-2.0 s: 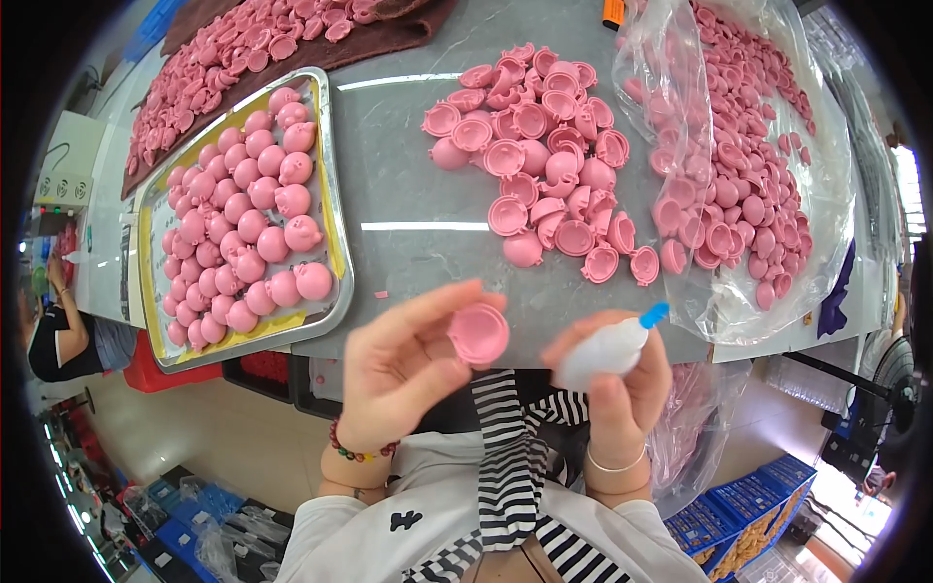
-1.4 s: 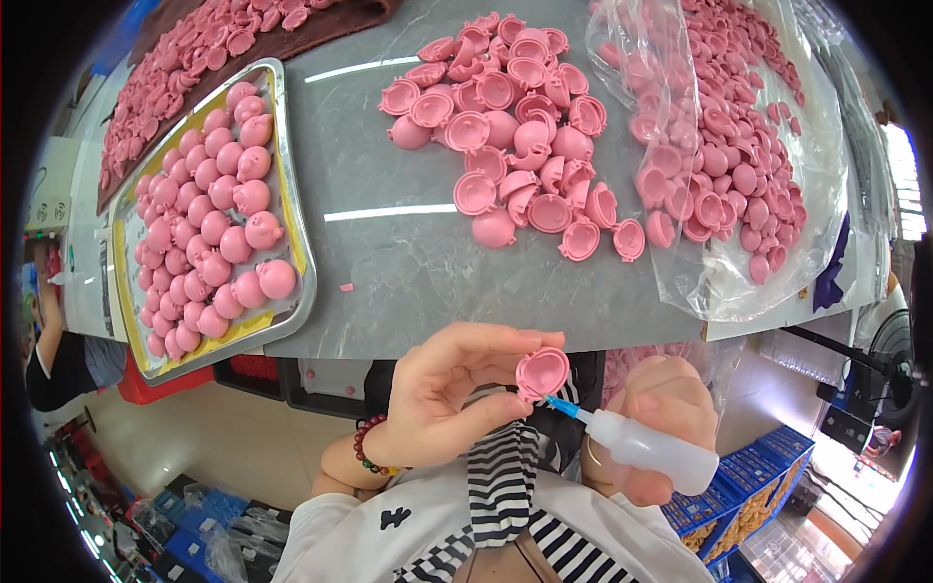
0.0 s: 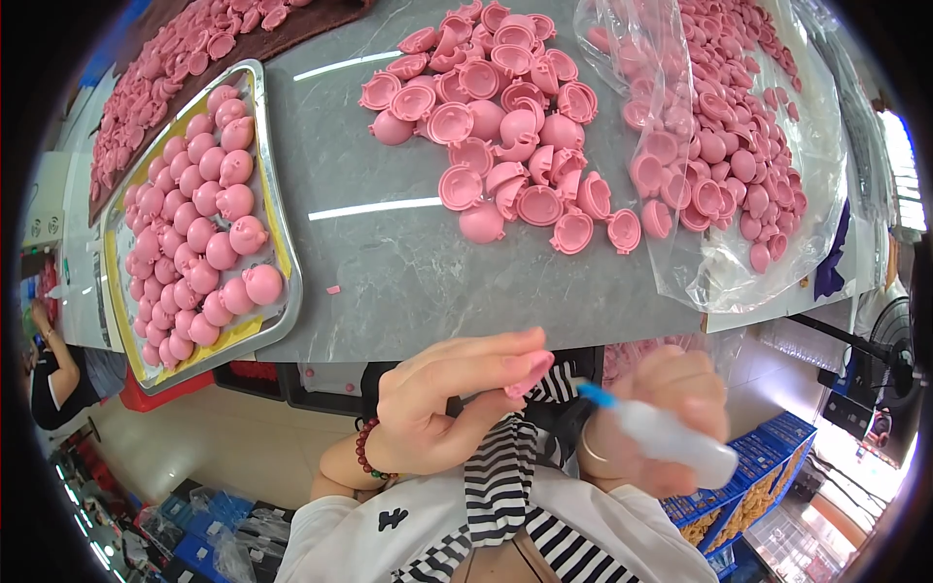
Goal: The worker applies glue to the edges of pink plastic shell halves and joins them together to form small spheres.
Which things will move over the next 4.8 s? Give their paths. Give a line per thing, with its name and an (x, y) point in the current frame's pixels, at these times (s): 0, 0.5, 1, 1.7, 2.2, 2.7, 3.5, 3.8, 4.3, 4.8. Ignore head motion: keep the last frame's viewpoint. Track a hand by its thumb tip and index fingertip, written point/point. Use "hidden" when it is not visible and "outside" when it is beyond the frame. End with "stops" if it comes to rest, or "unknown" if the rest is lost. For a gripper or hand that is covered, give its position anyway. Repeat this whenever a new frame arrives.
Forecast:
pink plastic shell half: (529, 375) (532, 393) (531, 396) (523, 373) (546, 385) (546, 381) (492, 392) (563, 467) (572, 469) (587, 504)
pink plastic shell half: (760, 257) (760, 257) (774, 255) (587, 313) (557, 380) (549, 377) (500, 386) (567, 462) (575, 464) (589, 499)
white glue bottle with blue nozzle: (666, 439) (821, 282) (813, 273) stops
left hand: (518, 397)/(521, 351) (504, 422)/(520, 345) (520, 438)/(520, 371) (516, 416)/(516, 340) (539, 403)/(546, 351) (550, 416)/(555, 339) (493, 433)/(524, 361) (543, 518)/(585, 439) (556, 514)/(590, 445) (570, 533)/(600, 483)
right hand: (680, 504)/(689, 391) (806, 279)/(820, 277) (761, 256)/(780, 243) (592, 338)/(603, 295) (552, 381)/(567, 353) (545, 389)/(570, 379) (691, 410)/(690, 392) (727, 373)/(699, 380) (715, 398)/(686, 403) (686, 412)/(661, 416)

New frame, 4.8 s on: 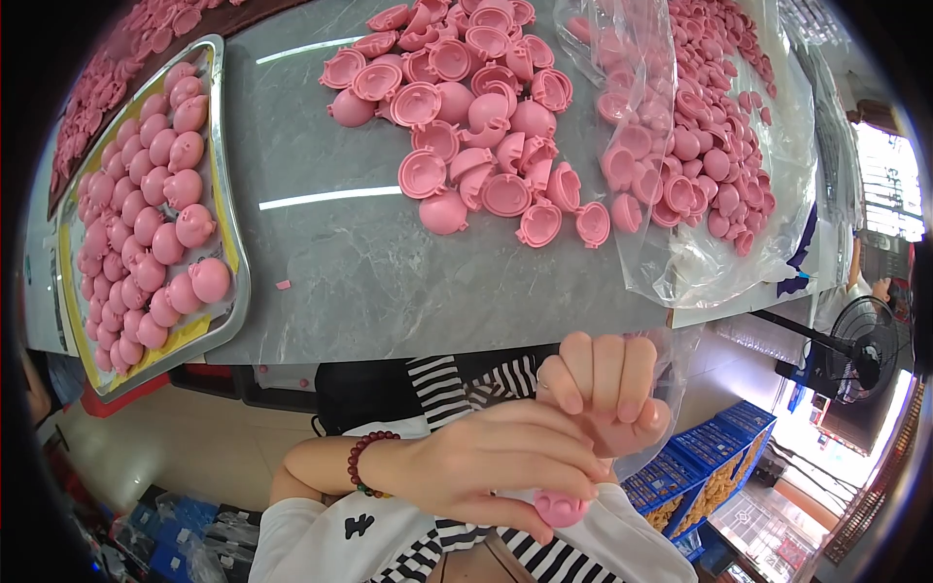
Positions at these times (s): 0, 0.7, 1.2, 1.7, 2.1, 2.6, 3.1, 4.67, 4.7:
pink plastic shell half: (561, 507) (573, 497) (578, 501) (578, 506) (482, 468) (322, 371) (206, 265) (144, 221) (144, 221)
pink plastic shell half: (564, 503) (576, 495) (580, 499) (580, 505) (486, 465) (326, 367) (209, 260) (147, 218) (147, 218)
left hand: (546, 537)/(574, 486) (570, 483)/(591, 469) (580, 481)/(594, 477) (578, 484)/(594, 475) (575, 471)/(574, 482) (580, 493)/(591, 491) (216, 270)/(194, 240) (462, 365)/(487, 360) (460, 364)/(486, 359)
right hand: (662, 413)/(634, 416) (655, 437)/(626, 439) (654, 444)/(626, 448) (655, 444)/(626, 448) (645, 449)/(622, 450) (642, 453)/(624, 451) (683, 403)/(657, 402) (635, 344)/(606, 359) (635, 344)/(606, 359)

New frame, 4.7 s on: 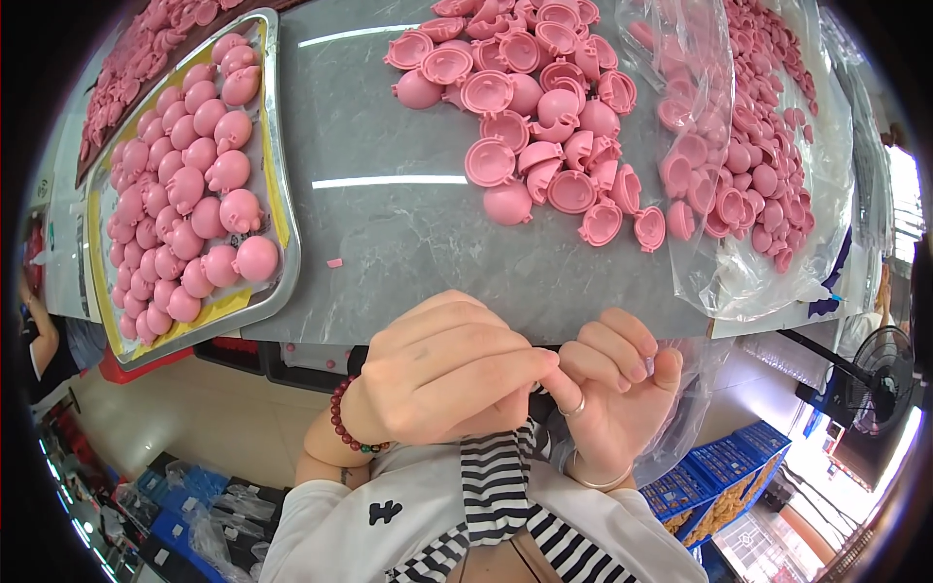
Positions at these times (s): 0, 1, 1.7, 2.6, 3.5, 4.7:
left hand: (512, 356)/(543, 353) (565, 415)/(583, 404) (569, 435)/(570, 430) (579, 446)/(574, 431) (561, 430)/(570, 429) (573, 453)/(569, 443)
right hand: (681, 350)/(651, 362) (694, 410)/(656, 415) (669, 492)/(638, 480) (673, 503)/(637, 492) (682, 493)/(642, 487) (668, 495)/(632, 489)

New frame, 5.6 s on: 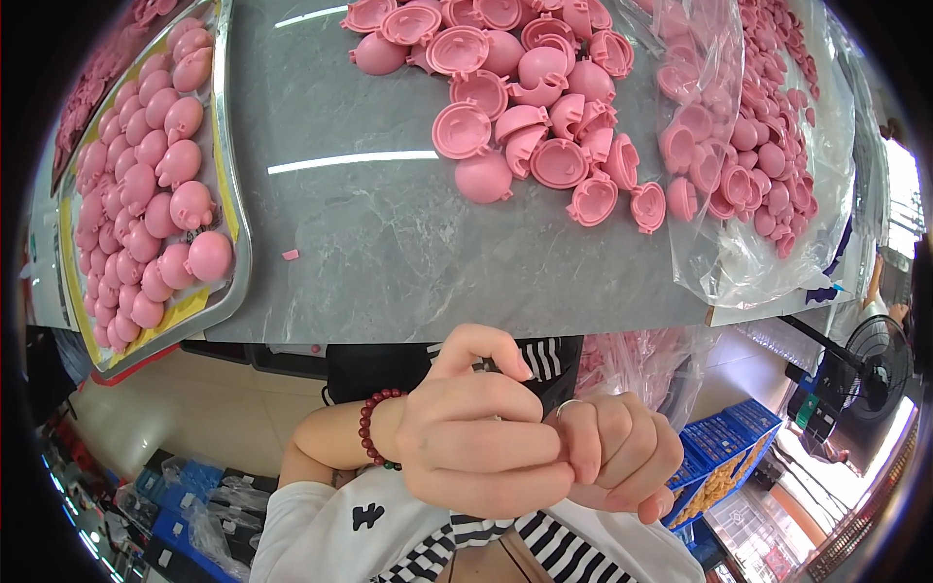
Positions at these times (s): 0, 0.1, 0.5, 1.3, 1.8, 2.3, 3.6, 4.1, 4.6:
left hand: (565, 456)/(559, 471) (565, 457)/(558, 473) (562, 446)/(554, 470) (545, 464)/(548, 457) (577, 473)/(566, 451) (576, 477)/(575, 464) (579, 473)/(599, 437) stops
right hand: (657, 510)/(617, 504) (655, 512)/(616, 506) (654, 513)/(612, 508) (600, 496)/(668, 465) (646, 482)/(660, 461) (587, 487)/(648, 461) (612, 473)/(641, 470) (643, 469)/(636, 475) (626, 464)/(633, 472)

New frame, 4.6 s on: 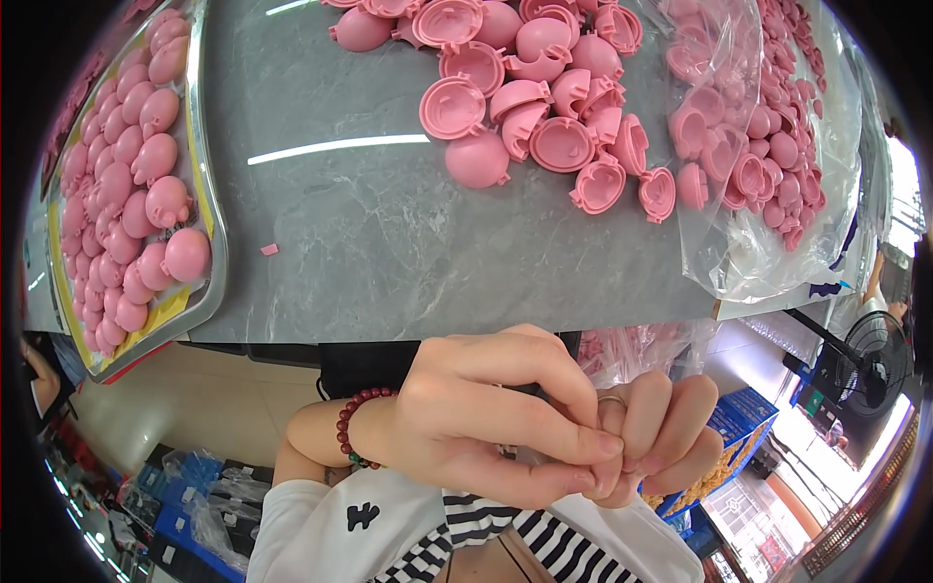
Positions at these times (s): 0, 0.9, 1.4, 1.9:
left hand: (576, 482)/(599, 451) (565, 456)/(600, 449) (567, 459)/(586, 447) (578, 464)/(562, 438)
right hand: (629, 473)/(635, 476) (609, 470)/(633, 476) (602, 471)/(635, 479) (558, 464)/(627, 489)

